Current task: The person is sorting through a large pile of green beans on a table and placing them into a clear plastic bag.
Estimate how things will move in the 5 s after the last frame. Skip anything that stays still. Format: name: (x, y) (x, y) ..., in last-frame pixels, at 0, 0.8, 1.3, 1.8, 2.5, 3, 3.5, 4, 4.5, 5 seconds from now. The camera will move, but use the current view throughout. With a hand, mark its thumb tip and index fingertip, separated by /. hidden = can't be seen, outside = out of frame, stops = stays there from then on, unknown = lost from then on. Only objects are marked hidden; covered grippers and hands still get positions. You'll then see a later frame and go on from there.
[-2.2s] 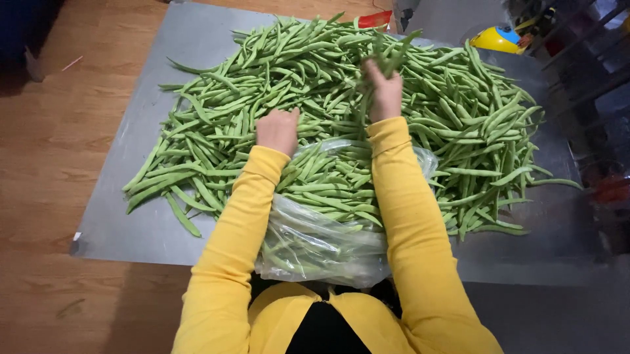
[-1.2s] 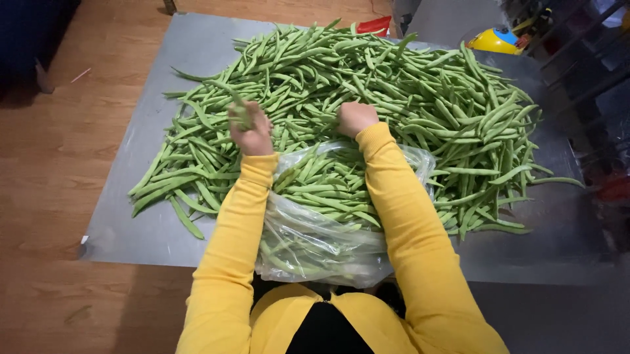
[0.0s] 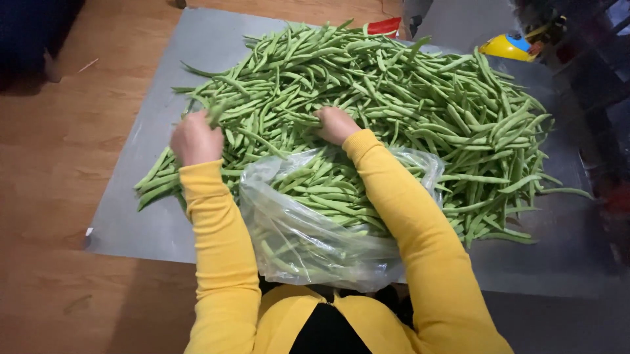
bunch of green beans: (313, 121) (378, 89) (366, 96) (352, 88) (319, 129) (397, 77) (409, 83) (413, 87) (385, 82) (372, 83)
bunch of green beans: (214, 116) (266, 117) (277, 110) (281, 86) (244, 66) (286, 70) (299, 60) (313, 74) (277, 55) (300, 67)
left hand: (218, 131)/(215, 121) (267, 124)/(270, 122) (268, 128)/(273, 119) (277, 95)/(274, 99) (252, 48)/(260, 53) (280, 86)/(283, 88) (300, 63)/(292, 55) (307, 79)/(309, 78) (259, 30)/(276, 36) (330, 60)/(319, 78)
right hand: (313, 132)/(315, 125) (367, 67)/(370, 73) (354, 73)/(352, 83) (333, 97)/(342, 95) (327, 143)/(327, 139) (387, 67)/(384, 75) (433, 52)/(424, 66) (437, 53)/(432, 66) (384, 92)/(385, 89) (373, 98)/(371, 89)

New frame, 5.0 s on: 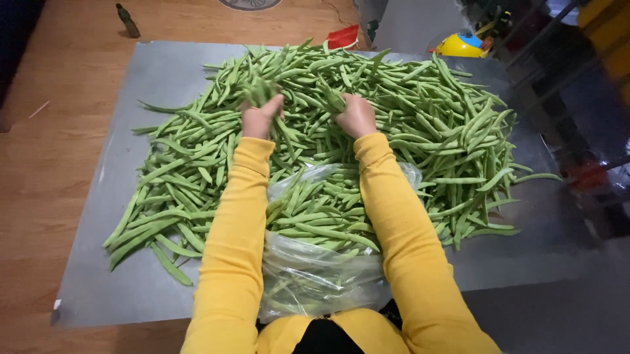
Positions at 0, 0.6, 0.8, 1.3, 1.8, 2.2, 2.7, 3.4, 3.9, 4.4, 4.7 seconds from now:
bunch of green beans: (337, 103) (379, 102) (375, 101) (332, 96) (333, 95) (360, 97) (366, 99) (333, 117) (338, 119) (356, 94) (331, 123)
bunch of green beans: (262, 98) (310, 116) (307, 114) (253, 108) (252, 95) (254, 98) (251, 106) (285, 110) (303, 120) (288, 107) (266, 107)
left hand: (290, 89)/(283, 107) (303, 123)/(304, 118) (300, 120)/(301, 113) (251, 92)/(248, 93) (267, 95)/(258, 95) (267, 89)/(263, 91) (243, 82)/(254, 88) (304, 120)/(299, 117) (295, 129)/(293, 133) (291, 119)/(287, 115) (289, 102)/(289, 99)
right hand: (340, 117)/(336, 108) (397, 69)/(393, 76) (392, 70)/(390, 72) (316, 107)/(324, 96) (318, 110)/(322, 102) (348, 78)/(351, 85) (375, 69)/(372, 72) (335, 135)/(342, 124) (340, 133)/(342, 123) (348, 107)/(350, 95) (334, 140)/(334, 128)

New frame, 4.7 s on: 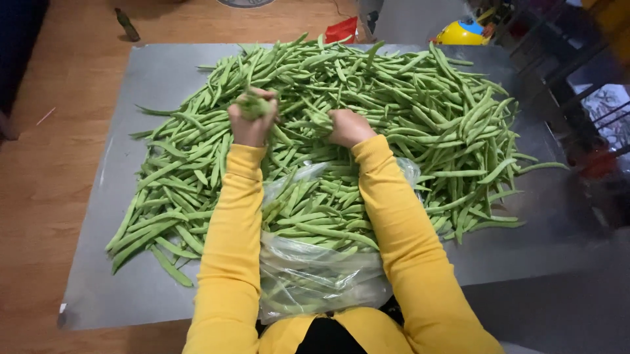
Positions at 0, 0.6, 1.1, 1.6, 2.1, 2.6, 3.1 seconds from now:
bunch of green beans: (325, 121) (361, 85) (322, 118) (322, 114) (308, 131) (334, 110) (368, 100)
bunch of green beans: (254, 107) (267, 109) (247, 109) (234, 97) (250, 84) (228, 98) (283, 107)
left hand: (278, 102)/(277, 98) (295, 109)/(288, 96) (265, 103)/(263, 99) (270, 89)/(264, 101) (270, 92)/(262, 88) (226, 86)/(236, 84) (298, 126)/(297, 115)
right hand: (328, 138)/(328, 126) (340, 84)/(353, 76) (320, 141)/(327, 126) (324, 134)/(325, 122) (316, 139)/(313, 135) (321, 120)/(322, 107) (379, 72)/(375, 67)

